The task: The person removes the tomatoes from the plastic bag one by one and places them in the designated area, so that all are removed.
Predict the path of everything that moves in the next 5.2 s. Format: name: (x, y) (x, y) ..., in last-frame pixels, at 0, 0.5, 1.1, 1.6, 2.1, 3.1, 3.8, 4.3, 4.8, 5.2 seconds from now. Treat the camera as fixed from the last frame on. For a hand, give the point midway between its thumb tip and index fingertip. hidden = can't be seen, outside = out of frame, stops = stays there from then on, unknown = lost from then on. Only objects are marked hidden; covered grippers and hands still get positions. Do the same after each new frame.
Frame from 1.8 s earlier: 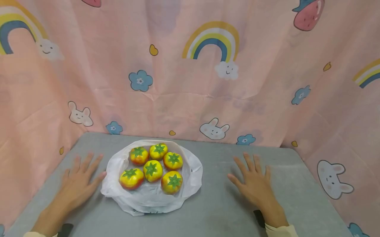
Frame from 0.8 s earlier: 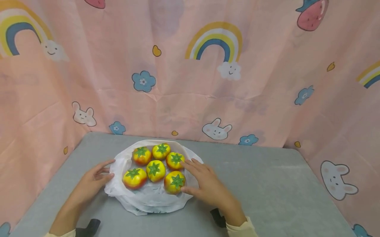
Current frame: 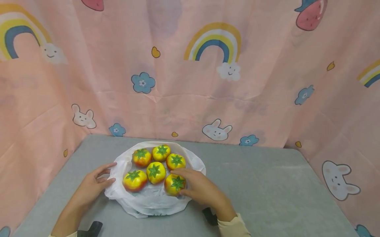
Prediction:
yellow-red tomato: (175, 185) (174, 185) (174, 183) (176, 179) (182, 174) (201, 162) (214, 157) (215, 161) stops
right hand: (180, 183) (177, 183) (179, 182) (180, 178) (187, 172) (206, 162) (219, 156) (221, 159) (222, 159) (209, 150)

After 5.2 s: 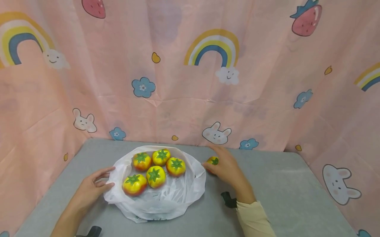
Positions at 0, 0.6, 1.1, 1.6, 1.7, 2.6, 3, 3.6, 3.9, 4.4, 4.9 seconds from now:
yellow-red tomato: (176, 167) (176, 167) (176, 166) (175, 167) (175, 167) (178, 168) (176, 165) (183, 166) (187, 165) (195, 164) (208, 163)
right hand: (209, 154) (183, 155) (181, 162) (180, 166) (180, 166) (183, 168) (182, 164) (187, 165) (192, 165) (200, 163) (213, 162)

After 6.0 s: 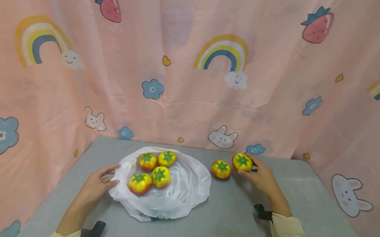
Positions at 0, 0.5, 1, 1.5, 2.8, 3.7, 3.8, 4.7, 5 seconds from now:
yellow-red tomato: (242, 163) (241, 169) stops
right hand: (246, 162) (246, 168) (245, 170) (244, 168) (243, 166) (186, 159) (179, 161) (163, 177) (166, 177)

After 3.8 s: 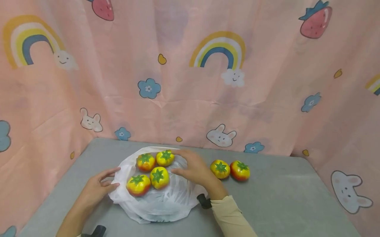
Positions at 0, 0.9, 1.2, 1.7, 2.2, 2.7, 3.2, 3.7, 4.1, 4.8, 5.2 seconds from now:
yellow-red tomato: (160, 178) (159, 178) (162, 179) (168, 178) (173, 175) (180, 171) (190, 168) (204, 165) (214, 164) (230, 161) (238, 161)
right hand: (177, 161) (161, 177) (165, 178) (171, 178) (177, 175) (185, 171) (193, 168) (208, 165) (218, 163) (233, 160) (241, 158)

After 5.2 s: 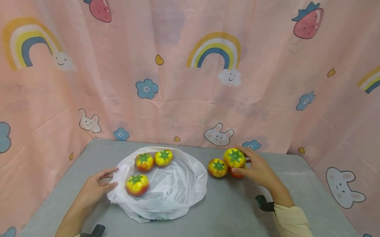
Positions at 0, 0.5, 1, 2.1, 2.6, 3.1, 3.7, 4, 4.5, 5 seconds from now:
yellow-red tomato: (235, 159) (243, 159) (255, 161) (256, 170) stops
right hand: (238, 157) (246, 157) (258, 158) (259, 168) (263, 167) (252, 166) (212, 167) (192, 169) (165, 172) (162, 165)

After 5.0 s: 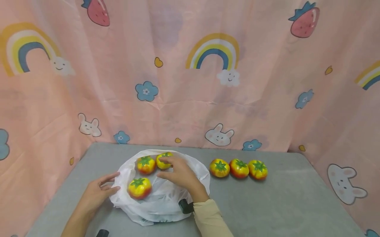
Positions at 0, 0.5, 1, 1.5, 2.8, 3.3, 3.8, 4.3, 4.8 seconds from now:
yellow-red tomato: (140, 188) (140, 188) (140, 188) (140, 187) (163, 181) (175, 186) (183, 183) (190, 181) (205, 177)
right hand: (164, 166) (150, 179) (146, 184) (147, 187) (169, 180) (180, 185) (188, 182) (196, 180) (210, 176)

